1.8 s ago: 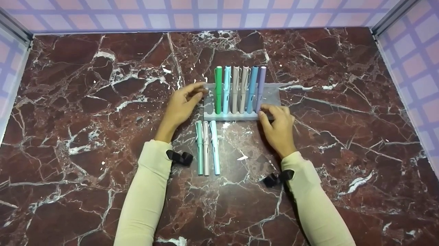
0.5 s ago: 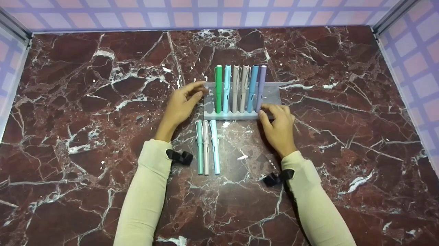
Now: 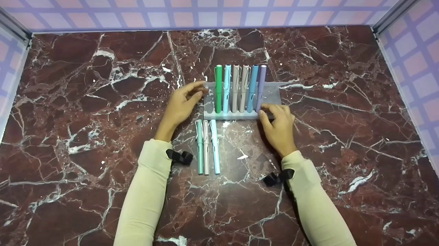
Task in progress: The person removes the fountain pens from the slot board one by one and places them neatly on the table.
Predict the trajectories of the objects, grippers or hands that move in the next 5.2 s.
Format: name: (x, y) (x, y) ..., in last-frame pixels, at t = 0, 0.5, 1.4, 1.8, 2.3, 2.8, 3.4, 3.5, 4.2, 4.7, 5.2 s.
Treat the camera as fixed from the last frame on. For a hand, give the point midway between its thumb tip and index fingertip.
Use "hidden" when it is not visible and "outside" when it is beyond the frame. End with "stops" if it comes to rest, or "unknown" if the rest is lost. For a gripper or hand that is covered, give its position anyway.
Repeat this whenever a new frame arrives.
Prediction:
purple fountain pen: (261, 89) (261, 89) (261, 89) (261, 89) (261, 89) (261, 88) (283, 91) (284, 91) (280, 91) stops

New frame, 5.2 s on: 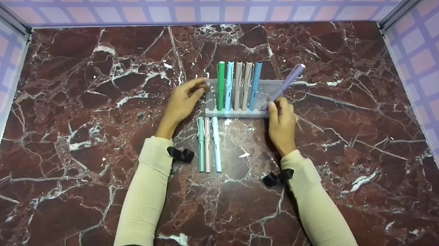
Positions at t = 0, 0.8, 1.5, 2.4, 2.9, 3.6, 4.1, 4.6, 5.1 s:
purple fountain pen: (283, 87) (287, 88) (285, 95) (260, 126) (256, 125) (259, 127) (257, 135) (258, 135) (256, 137)
right hand: (268, 100) (271, 100) (271, 108) (253, 132) (248, 124) (251, 124) (252, 129) (254, 129) (254, 132)

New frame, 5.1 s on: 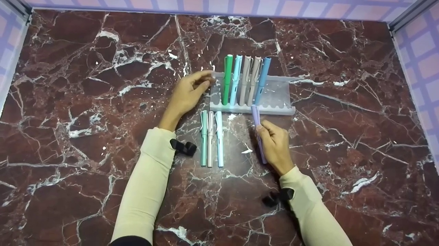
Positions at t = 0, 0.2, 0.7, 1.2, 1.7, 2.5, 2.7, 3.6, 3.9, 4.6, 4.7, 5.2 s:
purple fountain pen: (259, 134) (257, 135) (246, 141) (233, 139) (226, 141) stops
dark blue fountain pen: (262, 81) (262, 81) (262, 81) (262, 81) (262, 81) (262, 81) (262, 81) (262, 81) (263, 80) (288, 86) (288, 89) (257, 123)
right hand: (258, 128) (256, 130) (245, 133) (232, 132) (231, 131) (228, 130) (234, 124) (254, 93) (254, 93) (270, 88) (269, 92) (252, 126)

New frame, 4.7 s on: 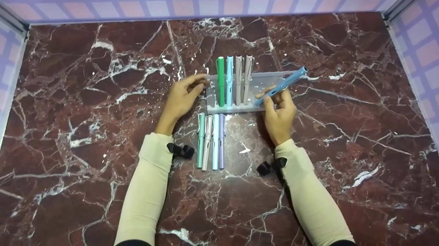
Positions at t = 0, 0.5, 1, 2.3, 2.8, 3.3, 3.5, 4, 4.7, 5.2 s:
dark blue fountain pen: (281, 86) (252, 123) (238, 140) (232, 140) stops
taupe fountain pen: (247, 80) (247, 80) (247, 80) (247, 80) (247, 80) (247, 80) (247, 80) (247, 80) (249, 80) (259, 82)
right hand: (263, 91) (247, 126) (239, 143) (232, 143) (230, 144) (242, 121) (253, 104) (244, 88) (245, 90) (250, 89)

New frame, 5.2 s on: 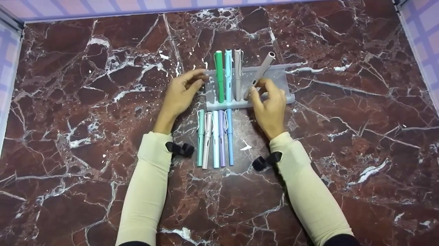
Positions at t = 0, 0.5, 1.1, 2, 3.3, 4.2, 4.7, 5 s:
taupe fountain pen: (259, 76) (271, 72) (275, 67) (264, 127) (238, 136) stops
right hand: (251, 84) (261, 77) (267, 78) (258, 128) (239, 137) (241, 127) (239, 127) (242, 120)

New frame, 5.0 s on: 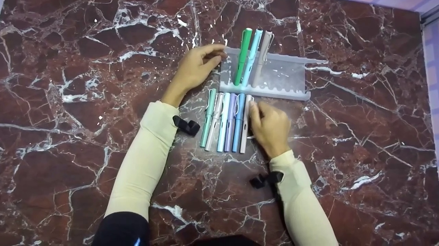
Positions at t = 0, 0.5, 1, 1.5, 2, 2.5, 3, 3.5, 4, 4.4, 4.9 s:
taupe fountain pen: (261, 59) (261, 59) (261, 59) (263, 61) (276, 63) (280, 63) (287, 76) (277, 111) (271, 135) (265, 132) (263, 129)
right hand: (253, 108) (266, 77) (254, 73) (255, 75) (260, 74) (264, 74) (272, 87) (274, 122) (269, 144) (266, 143) (264, 140)

